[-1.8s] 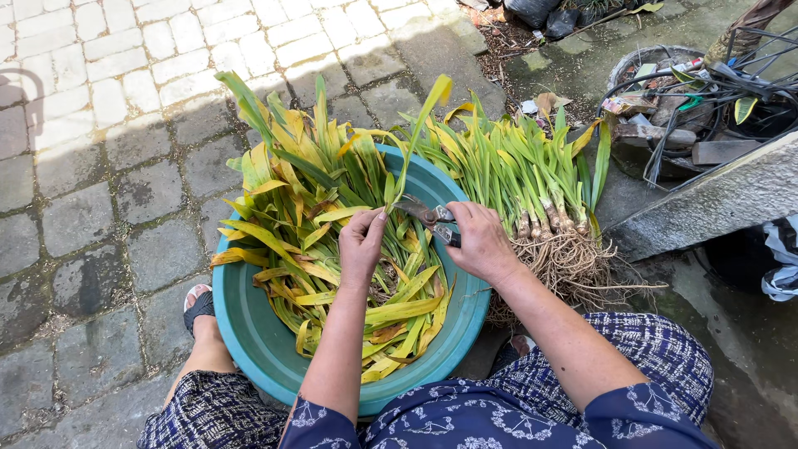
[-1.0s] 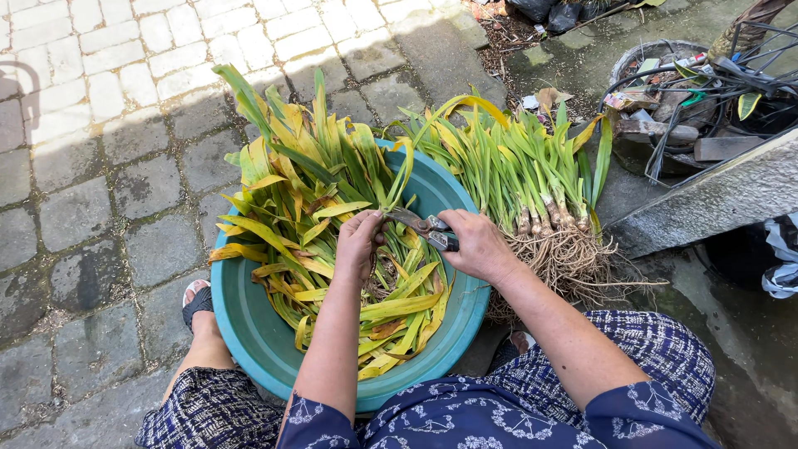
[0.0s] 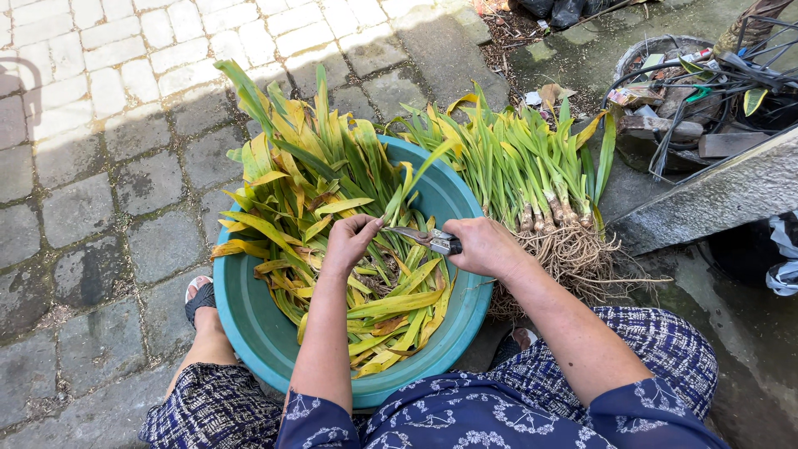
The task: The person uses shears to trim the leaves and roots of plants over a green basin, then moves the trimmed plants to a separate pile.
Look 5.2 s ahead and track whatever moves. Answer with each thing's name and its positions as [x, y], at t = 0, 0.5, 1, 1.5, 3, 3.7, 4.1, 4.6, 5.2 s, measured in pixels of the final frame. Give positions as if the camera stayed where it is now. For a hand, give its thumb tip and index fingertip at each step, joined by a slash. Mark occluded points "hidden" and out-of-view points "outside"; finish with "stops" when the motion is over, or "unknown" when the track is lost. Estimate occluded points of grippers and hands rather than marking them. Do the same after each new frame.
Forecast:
metal pruning shears: [433, 239] [463, 246] [425, 223] [469, 201] [483, 184] [462, 196] [461, 189] [447, 203] [430, 214]
slender long-leaved plant with roots: [391, 210] [349, 216] [392, 207] [434, 162] hidden hidden hidden hidden hidden
leafy plant with bushy roots: hidden hidden hidden hidden [362, 249] [348, 251] [389, 215] [344, 236] [356, 190]
left hand: [382, 223]/[383, 229] [344, 231]/[356, 237] [401, 218]/[405, 214] [387, 197]/[396, 185] [365, 277]/[347, 282] [367, 273]/[358, 271] [409, 250]/[395, 244] [365, 247]/[362, 245] [376, 228]/[353, 204]
right hand: [453, 255]/[454, 242] [483, 269]/[487, 256] [429, 251]/[430, 227] [449, 222]/[453, 199] [486, 205]/[498, 181] [469, 218]/[475, 192] [467, 213]/[473, 186] [454, 228]/[457, 200] [440, 242]/[440, 212]

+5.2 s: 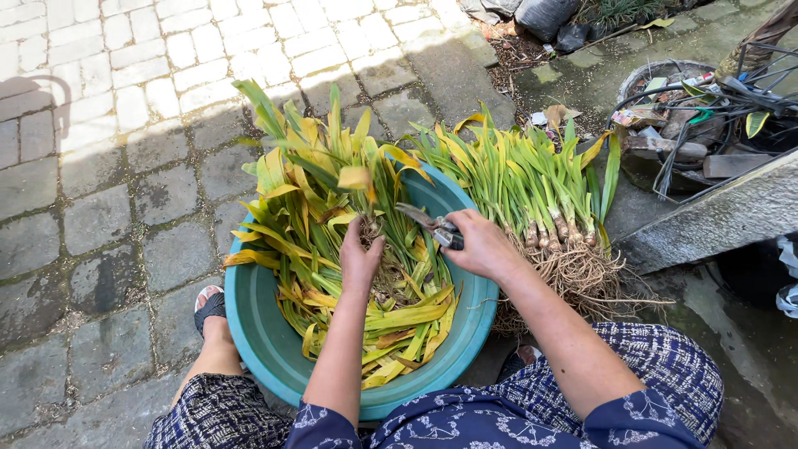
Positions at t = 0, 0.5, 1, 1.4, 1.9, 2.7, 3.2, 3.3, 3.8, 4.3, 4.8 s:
metal pruning shears: [436, 227] [438, 224] [438, 226] [439, 233] [447, 240] [439, 260] [442, 263] [442, 261] [446, 249] [445, 237] [439, 241]
leafy plant with bushy roots: [365, 203] [382, 202] [383, 207] [380, 213] [361, 217] [379, 217] [391, 223] [392, 223] [368, 225] [383, 233] [384, 243]
left hand: [384, 240]/[362, 217] [382, 245]/[369, 219] [375, 248]/[370, 223] [367, 250]/[365, 227] [356, 254]/[353, 234] [373, 258]/[366, 236] [380, 262]/[376, 241] [382, 263]/[378, 242] [357, 264]/[353, 245] [359, 264]/[361, 246] [354, 264]/[362, 249]
right hand: [446, 255]/[446, 225] [446, 249]/[448, 216] [446, 249]/[449, 219] [448, 256]/[449, 235] [441, 267]/[447, 252] [422, 260]/[424, 260] [423, 258]/[426, 257] [423, 257]/[426, 257] [436, 263]/[443, 264] [447, 258]/[459, 230] [450, 262]/[452, 237]

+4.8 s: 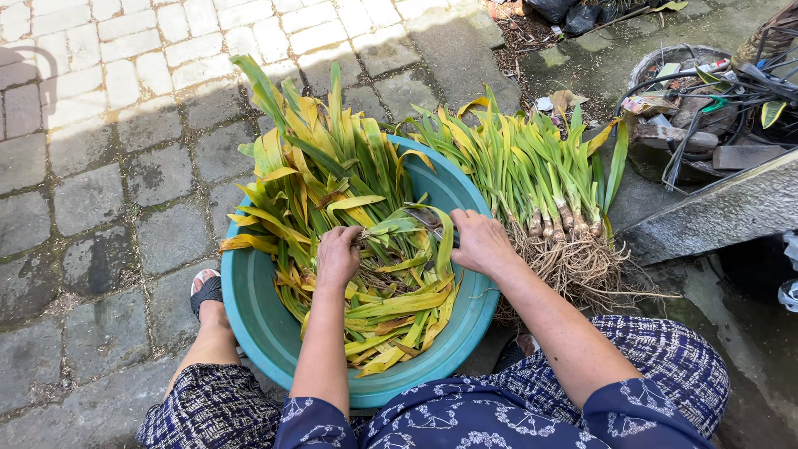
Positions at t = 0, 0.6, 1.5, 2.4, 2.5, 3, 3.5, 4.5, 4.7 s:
metal pruning shears: [441, 227] [434, 237] [457, 242] [435, 215] [439, 211] [569, 146] [528, 188] [476, 185] [472, 189]
leafy plant with bushy roots: [384, 228] [378, 236] [341, 210] [415, 203] [417, 201] [548, 125] [538, 184] hidden hidden
left hand: [353, 249]/[362, 233] [346, 248]/[355, 235] [344, 248]/[341, 235] [423, 230]/[423, 214] [416, 223]/[415, 211] [412, 242]/[405, 229] [371, 240]/[366, 232] [375, 282]/[367, 287] [370, 281]/[364, 286]
right hand: [452, 249]/[454, 223] [455, 254]/[456, 241] [473, 274]/[475, 258] [429, 244]/[436, 221] [429, 239]/[436, 215] [530, 159]/[546, 144] [520, 210]/[544, 200] [470, 207]/[484, 186] [466, 214]/[480, 186]

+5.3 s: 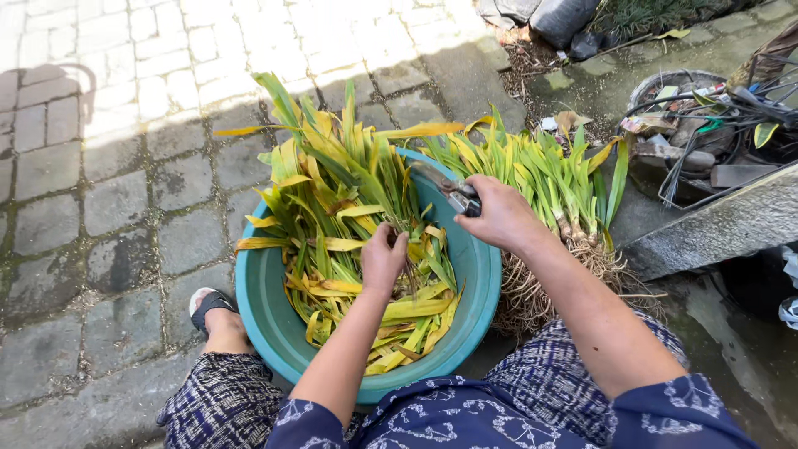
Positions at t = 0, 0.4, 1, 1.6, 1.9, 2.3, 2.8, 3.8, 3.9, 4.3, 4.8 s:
metal pruning shears: [451, 192] [435, 231] [418, 224] [426, 213] [447, 203] [447, 202] [436, 217] [468, 238] [465, 233] [414, 228] [434, 216]
thin yellow-green plant with roots: [383, 200] [371, 195] [368, 198] [380, 198] [382, 204] [386, 206] [389, 212] [361, 213] [357, 214] [375, 221] [413, 208]
left hand: [408, 236]/[399, 239] [386, 222]/[383, 213] [361, 229]/[372, 226] [368, 236]/[375, 237] [368, 239]/[375, 240] [373, 242]/[379, 243] [374, 244]/[379, 246] [354, 241]/[365, 239] [358, 237]/[367, 236] [383, 235]/[386, 231] [389, 230]/[394, 228]
right hand: [458, 224]/[464, 192] [453, 261]/[452, 229] [439, 251]/[436, 214] [446, 240]/[442, 202] [464, 232]/[461, 197] [463, 228]/[458, 195] [459, 239]/[448, 207] [488, 261]/[490, 247] [482, 259]/[485, 245] [413, 259]/[416, 233] [424, 243]/[428, 220]

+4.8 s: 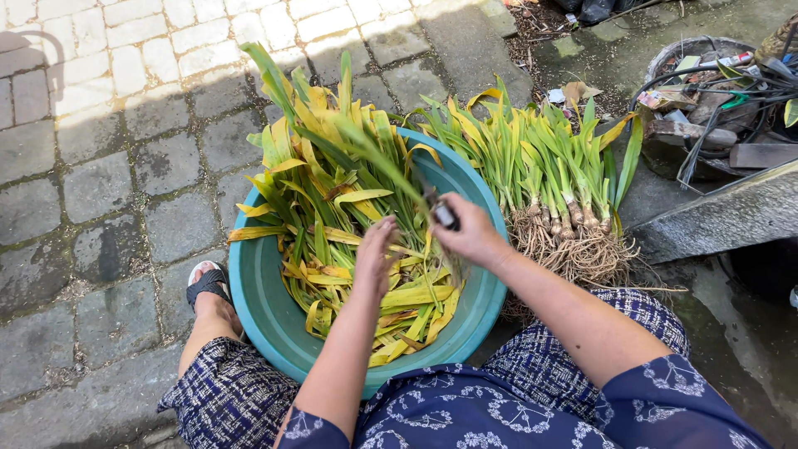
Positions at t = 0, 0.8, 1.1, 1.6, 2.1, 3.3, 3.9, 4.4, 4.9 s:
metal pruning shears: [438, 208] [562, 176] [550, 204] [553, 176] [476, 199] [414, 216] [419, 208] stops
thin yellow-green plant with roots: [415, 200] [566, 179] [559, 181] hidden hidden hidden hidden hidden hidden
green plant with pale stem and roots: hidden hidden hidden hidden [355, 272] [380, 207] [396, 197] [375, 202] [389, 204]
left hand: [389, 222]/[394, 218] [395, 306]/[396, 305] [397, 326]/[394, 330] [385, 294]/[387, 288] [373, 303]/[370, 302] [374, 215]/[377, 188] [411, 231]/[407, 221] [389, 232]/[381, 227] [393, 241]/[387, 237]
right hand: [427, 237]/[430, 212] [556, 207]/[565, 193] [550, 231]/[565, 225] [557, 200]/[569, 188] [487, 225]/[495, 202] [408, 246]/[407, 227] [413, 239]/[413, 221] [431, 236]/[434, 207] [449, 229]/[444, 200]

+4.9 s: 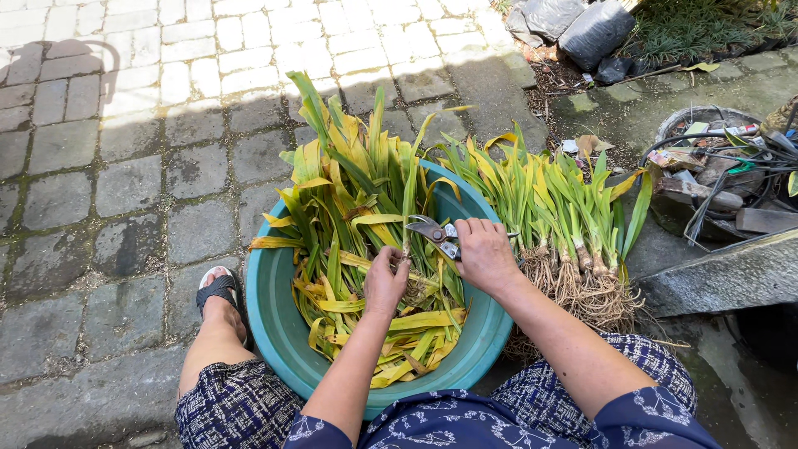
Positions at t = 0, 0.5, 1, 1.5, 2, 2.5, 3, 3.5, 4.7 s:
metal pruning shears: [440, 236] [438, 251] [438, 264] [454, 261] [449, 246] [446, 252] [443, 256] [446, 267] [483, 262]
green plant with pale stem and roots: [407, 228] [409, 232] [416, 245] [391, 244] [404, 242] [400, 240] [410, 246] [414, 255] [414, 289]
left hand: [407, 263]/[401, 259] [398, 267]/[392, 260] [389, 269]/[385, 261] [385, 270]/[386, 265] [388, 268]/[394, 262] [386, 265]/[396, 261] [392, 271]/[400, 267] [392, 275]/[399, 272] [381, 294]/[388, 294]
right hand: [462, 258]/[460, 229] [457, 268]/[459, 252] [464, 279]/[462, 263] [477, 282]/[476, 259] [467, 269]/[470, 241] [468, 275]/[466, 245] [464, 276]/[463, 251] [466, 281]/[466, 264] [511, 281]/[502, 274]

